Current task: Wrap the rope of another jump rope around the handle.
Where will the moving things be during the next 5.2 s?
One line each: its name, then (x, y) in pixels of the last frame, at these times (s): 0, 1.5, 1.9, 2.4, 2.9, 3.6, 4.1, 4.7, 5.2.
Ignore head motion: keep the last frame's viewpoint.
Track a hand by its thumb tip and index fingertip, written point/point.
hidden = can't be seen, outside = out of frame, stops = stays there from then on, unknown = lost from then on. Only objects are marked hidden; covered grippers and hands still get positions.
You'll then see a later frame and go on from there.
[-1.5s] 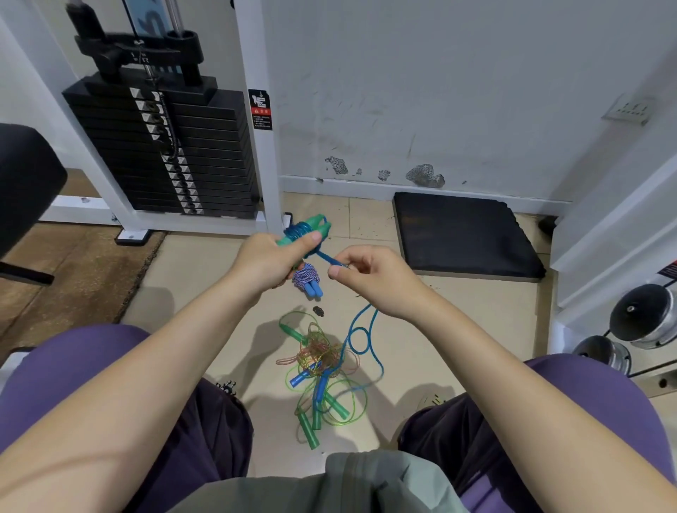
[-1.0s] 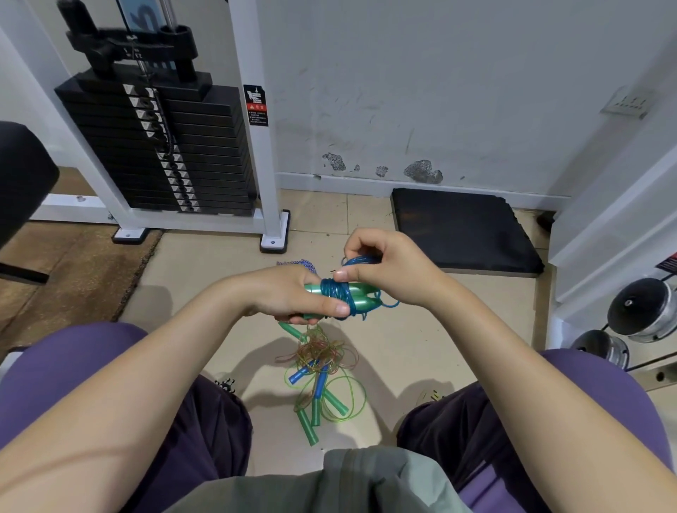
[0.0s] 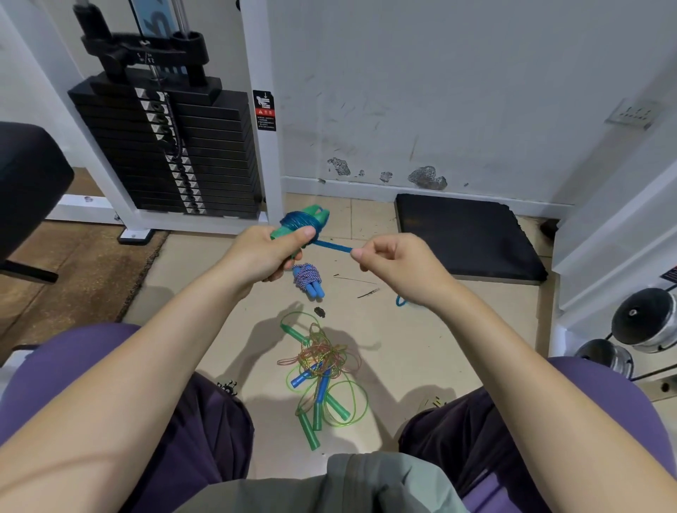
blue jump rope with green handles: (301, 224) (344, 289) (345, 281) (315, 238) (299, 220) (344, 290) (340, 296) (342, 291) (294, 229)
left hand: (314, 225)/(300, 253) (367, 296)/(340, 316) (363, 290)/(346, 310) (328, 226)/(320, 242) (304, 208)/(297, 204) (355, 296)/(358, 277) (366, 287)/(345, 308) (364, 313)/(354, 302) (321, 225)/(309, 224)
right hand: (352, 249)/(364, 271) (335, 260)/(353, 269) (348, 237)/(350, 269) (343, 256)/(339, 278) (349, 254)/(340, 277) (344, 265)/(356, 274) (334, 264)/(349, 268) (344, 256)/(361, 276) (354, 257)/(355, 267)

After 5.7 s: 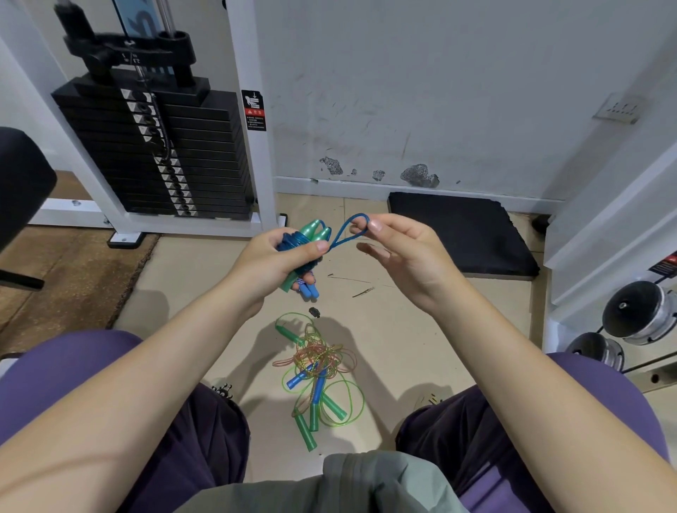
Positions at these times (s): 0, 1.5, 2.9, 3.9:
blue jump rope with green handles: (300, 245) (319, 261) (323, 272) (322, 294)
left hand: (325, 245)/(315, 247) (349, 276)/(333, 266) (343, 274)/(338, 273) (340, 262)/(348, 272)
right hand: (368, 228)/(358, 226) (341, 259)/(349, 255) (365, 245)/(374, 244) (346, 245)/(361, 259)

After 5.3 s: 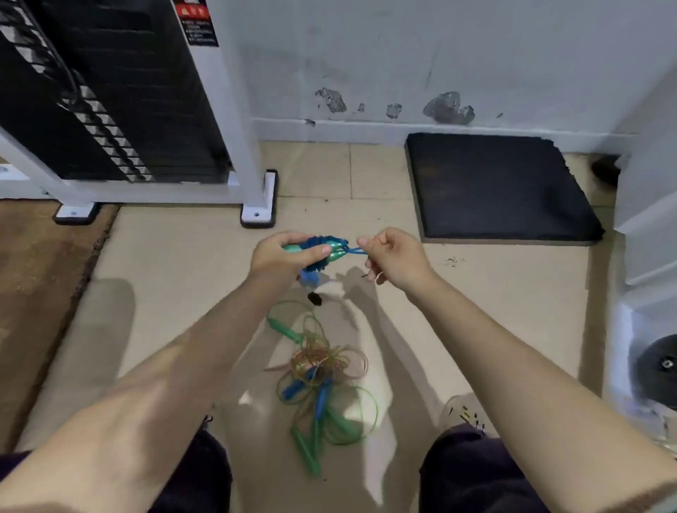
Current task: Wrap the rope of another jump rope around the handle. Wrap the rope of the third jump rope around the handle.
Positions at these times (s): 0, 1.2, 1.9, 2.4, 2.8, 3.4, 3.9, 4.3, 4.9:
tangled bunch of jump ropes: (319, 383) (322, 388) (260, 451) outside (264, 456) (266, 478) (251, 426) (366, 505) (296, 501)
left hand: (329, 245)/(314, 239) (317, 366)/(302, 361) (207, 387)/(209, 307) (307, 387)/(307, 374) (235, 319)/(229, 320) (264, 274)/(266, 308) (213, 244)/(211, 277) (364, 428)/(364, 388) (322, 321)/(318, 351)
right hand: (361, 239)/(376, 251) (332, 357)/(343, 358) (338, 314)/(375, 297) (332, 337)/(388, 345) (383, 311)/(418, 320) (342, 380)/(353, 350) (369, 325)/(375, 322) (351, 295)/(358, 293) (315, 380)/(318, 361)

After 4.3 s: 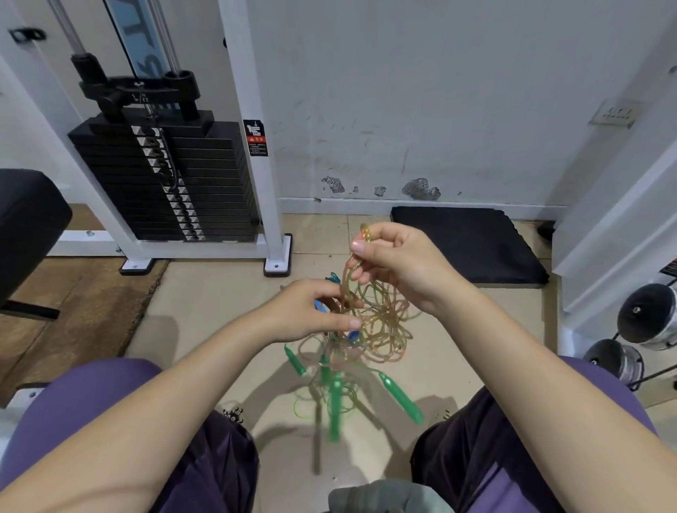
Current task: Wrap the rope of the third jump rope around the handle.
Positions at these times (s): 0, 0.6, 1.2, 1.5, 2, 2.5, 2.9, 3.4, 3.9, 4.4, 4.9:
tangled bunch of jump ropes: (360, 330) (331, 335) (333, 313) (335, 336) (337, 321) (335, 336) (326, 333) (327, 321) (337, 342) (325, 325) (330, 323)
left hand: (359, 323)/(359, 311) (340, 267)/(339, 280) (327, 269)/(333, 273) (335, 268)/(341, 264) (342, 314)/(346, 295) (342, 291)/(343, 293) (329, 263)/(334, 257) (314, 257)/(314, 261) (342, 292)/(347, 285) (317, 260)/(322, 255) (310, 267)/(297, 253)
right hand: (352, 250)/(354, 249) (336, 300)/(338, 292) (342, 273)/(343, 276) (334, 288)/(339, 282) (355, 255)/(353, 255) (350, 260)/(346, 254) (331, 304)/(334, 301) (365, 254)/(358, 267) (383, 225)/(368, 232) (377, 278)/(369, 273) (371, 270)/(379, 270)

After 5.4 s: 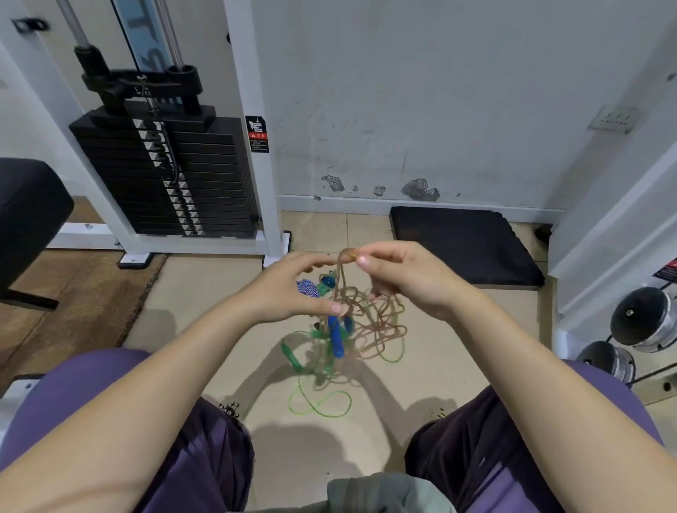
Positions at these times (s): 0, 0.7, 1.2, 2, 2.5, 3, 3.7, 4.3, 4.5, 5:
tangled bunch of jump ropes: (352, 323) (341, 347) (317, 333) (344, 382) (321, 321) (332, 393) (332, 352) (337, 336) (343, 334) (326, 309)
left hand: (341, 310)/(339, 263) (364, 330)/(363, 312) (309, 254)/(311, 259) (342, 286)/(331, 297) (323, 270)/(332, 274) (347, 320)/(344, 325) (342, 261)/(344, 282) (326, 248)/(333, 251) (348, 301)/(343, 280) (316, 285)/(315, 281)
right hand: (357, 262)/(344, 260) (355, 245)/(338, 254) (365, 293)/(372, 297) (359, 267)/(359, 268) (348, 271)/(346, 267) (381, 232)/(385, 233) (340, 294)/(338, 280) (337, 287)/(337, 296) (347, 268)/(338, 273) (398, 240)/(414, 227)

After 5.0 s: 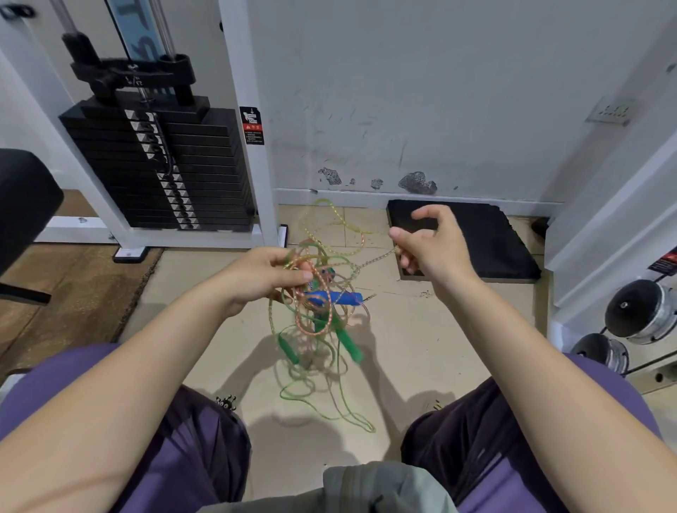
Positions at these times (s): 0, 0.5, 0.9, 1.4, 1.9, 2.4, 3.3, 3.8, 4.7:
tangled bunch of jump ropes: (322, 301) (311, 312) (308, 294) (320, 275) (348, 312) (323, 309) (327, 315) (356, 299) (313, 315)
left hand: (311, 278)/(311, 274) (311, 279)/(311, 273) (307, 265)/(306, 258) (289, 245)/(289, 240) (296, 254)/(295, 244) (325, 291)/(328, 273) (336, 294)/(327, 277) (297, 288)/(298, 271) (319, 273)/(305, 269)
right hand: (394, 232)/(410, 219) (345, 282)/(348, 277) (350, 281)/(361, 275) (378, 251)/(381, 262) (361, 266)/(366, 273) (369, 254)/(371, 263) (345, 265)/(354, 263) (375, 248)/(383, 245) (357, 247)/(381, 247)

